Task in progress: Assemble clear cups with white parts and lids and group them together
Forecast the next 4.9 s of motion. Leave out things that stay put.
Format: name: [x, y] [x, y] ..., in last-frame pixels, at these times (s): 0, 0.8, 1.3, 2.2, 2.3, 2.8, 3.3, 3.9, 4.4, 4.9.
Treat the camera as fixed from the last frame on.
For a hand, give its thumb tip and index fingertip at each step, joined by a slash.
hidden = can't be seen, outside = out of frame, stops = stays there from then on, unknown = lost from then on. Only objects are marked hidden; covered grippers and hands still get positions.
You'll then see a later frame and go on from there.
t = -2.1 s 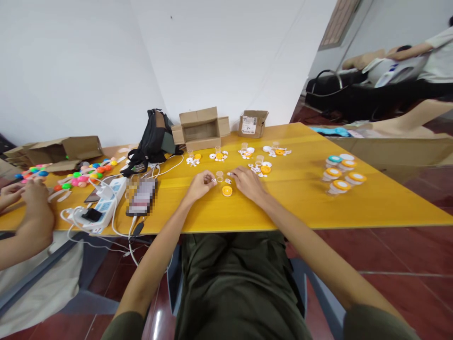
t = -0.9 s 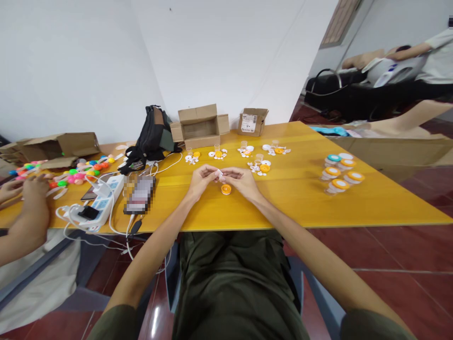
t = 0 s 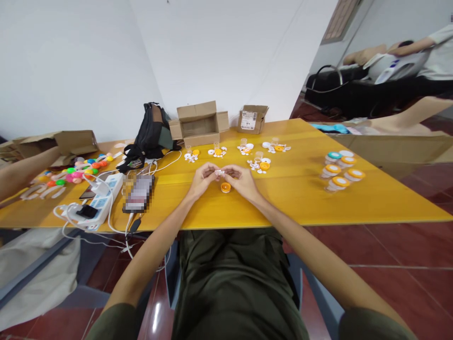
small white plastic figure: [219, 174] [219, 172] [211, 168] [221, 173] [220, 173] [220, 172] [223, 170] stops
left hand: [225, 172]/[219, 172] [222, 168]/[217, 174] [216, 164]/[209, 166] [225, 170]/[219, 171] [224, 170]/[219, 170] [224, 171]/[220, 168] [226, 174]/[222, 169] [226, 176]/[223, 169] stops
right hand: [217, 174]/[218, 174] [220, 174]/[217, 176] [226, 177]/[222, 178] [220, 172]/[219, 173] [221, 173]/[219, 173] [218, 176]/[220, 172] [217, 174]/[224, 170] stops

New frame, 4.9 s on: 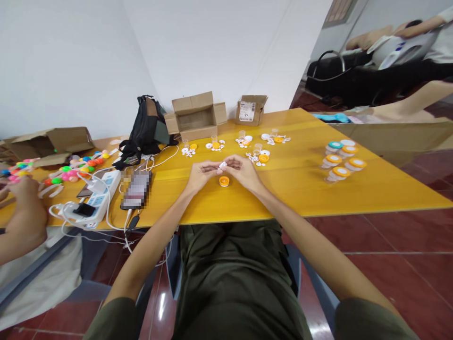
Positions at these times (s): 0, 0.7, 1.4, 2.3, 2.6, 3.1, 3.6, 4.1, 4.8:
small white plastic figure: [223, 166] [222, 165] [222, 168] [226, 173] stops
left hand: [225, 173]/[222, 166] [225, 168]/[220, 167] [223, 167]/[219, 170] [229, 191]/[226, 173] [227, 187]/[226, 172] [228, 183]/[223, 172] [226, 178]/[224, 167] [227, 181]/[224, 169] [228, 183]/[224, 172]
right hand: [218, 168]/[222, 165] [217, 168]/[221, 166] [217, 167]/[218, 169] [221, 173]/[223, 173] [220, 177]/[221, 179] [221, 173]/[222, 176] [224, 170]/[223, 170] [223, 172]/[224, 173] [221, 173]/[222, 176]

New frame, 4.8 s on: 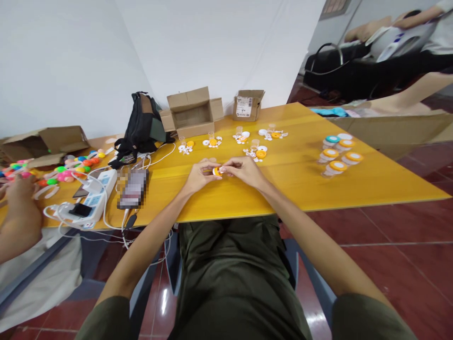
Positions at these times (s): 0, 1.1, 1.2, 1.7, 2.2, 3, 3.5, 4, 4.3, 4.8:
orange and white round lid: [217, 173] [218, 175] [217, 175] [216, 170] [219, 175] [211, 165] stops
small clear plastic cup: hidden hidden hidden hidden [214, 162] [226, 160] [226, 160] [223, 160] [226, 160] [222, 167]
left hand: [225, 180]/[221, 169] [225, 182]/[219, 172] [225, 182]/[219, 171] [224, 176]/[216, 167] [223, 181]/[220, 173] [220, 171]/[215, 162] [220, 171]/[216, 162] [220, 174]/[216, 163] [219, 173]/[215, 163] [217, 171]/[211, 162]
right hand: [218, 170]/[219, 173] [218, 172]/[226, 181] [218, 169]/[228, 182] [219, 163]/[219, 169] [216, 160]/[206, 158] [223, 162]/[222, 158] [224, 162]/[223, 157] [223, 163]/[220, 157] [225, 159]/[226, 158] [223, 183]/[222, 176]

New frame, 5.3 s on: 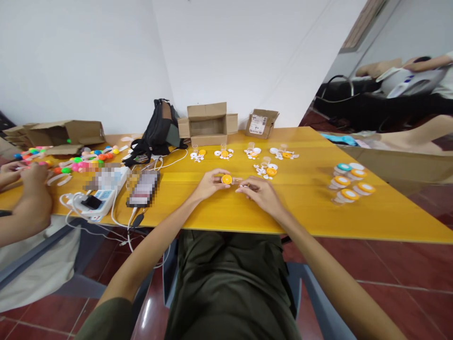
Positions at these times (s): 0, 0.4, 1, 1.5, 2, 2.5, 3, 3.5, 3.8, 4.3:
orange and white round lid: [226, 179] [225, 178] [221, 172] [214, 167] [216, 171] [217, 173] [224, 183] [227, 186] stops
small white plastic figure: [237, 182] [239, 185] [235, 176] [226, 172] [224, 173] [227, 176] [232, 184] stops
small clear plastic cup: [237, 180] hidden hidden hidden hidden hidden [226, 173] stops
left hand: [231, 188]/[230, 176] [232, 187]/[229, 175] [228, 179]/[221, 168] [221, 173]/[213, 165] [224, 177]/[215, 170] [223, 181]/[217, 173] [233, 194]/[221, 181] [234, 197]/[225, 183] stops
right hand: [235, 188]/[238, 193] [234, 187]/[233, 184] [235, 180]/[234, 180] [227, 177]/[223, 179] [222, 175]/[224, 179] [226, 179]/[222, 182] [230, 185]/[227, 187] [232, 185]/[225, 186] [231, 186]/[227, 187] [232, 186]/[227, 189]

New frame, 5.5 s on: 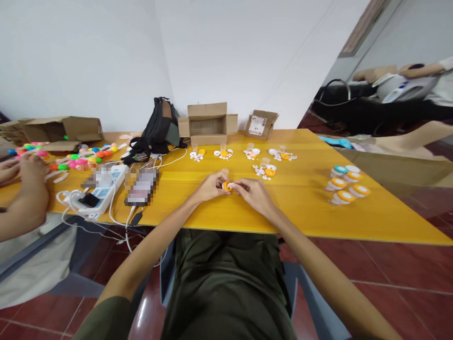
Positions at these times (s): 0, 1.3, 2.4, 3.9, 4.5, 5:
left hand: [236, 197]/[225, 185] [232, 187]/[232, 182] [236, 188]/[231, 181] [236, 186]/[232, 179] [235, 185]/[230, 177] [235, 188]/[228, 179]
right hand: [231, 185]/[229, 191] [224, 186]/[228, 183] [229, 187]/[229, 181] [228, 187]/[228, 179] [232, 181]/[227, 179] [232, 178]/[230, 182]

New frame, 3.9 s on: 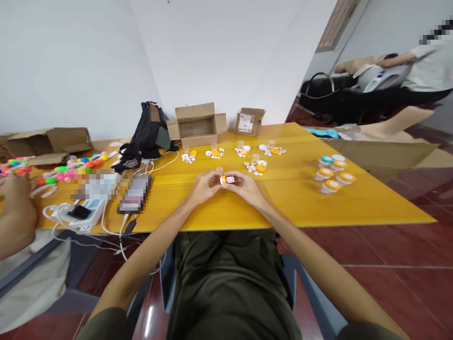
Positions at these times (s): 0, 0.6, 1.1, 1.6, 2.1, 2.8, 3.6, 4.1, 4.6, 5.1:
small white plastic figure: [230, 179] [228, 178] [228, 179] [227, 179] [227, 181] [225, 179] stops
left hand: [228, 185]/[225, 179] [227, 184]/[223, 177] [228, 187]/[221, 178] [228, 187]/[221, 178] [228, 189]/[222, 179] [226, 187]/[219, 178] [222, 186]/[212, 177] [226, 189]/[217, 178] [225, 187]/[220, 176] [224, 184]/[221, 175]
right hand: [220, 186]/[221, 179] [224, 180]/[219, 179] [224, 177]/[222, 182] [224, 180]/[221, 180] [223, 178]/[226, 189] [229, 174]/[227, 179] [223, 175]/[223, 170] [221, 182]/[218, 176] [222, 181]/[221, 178] [222, 180]/[222, 177]

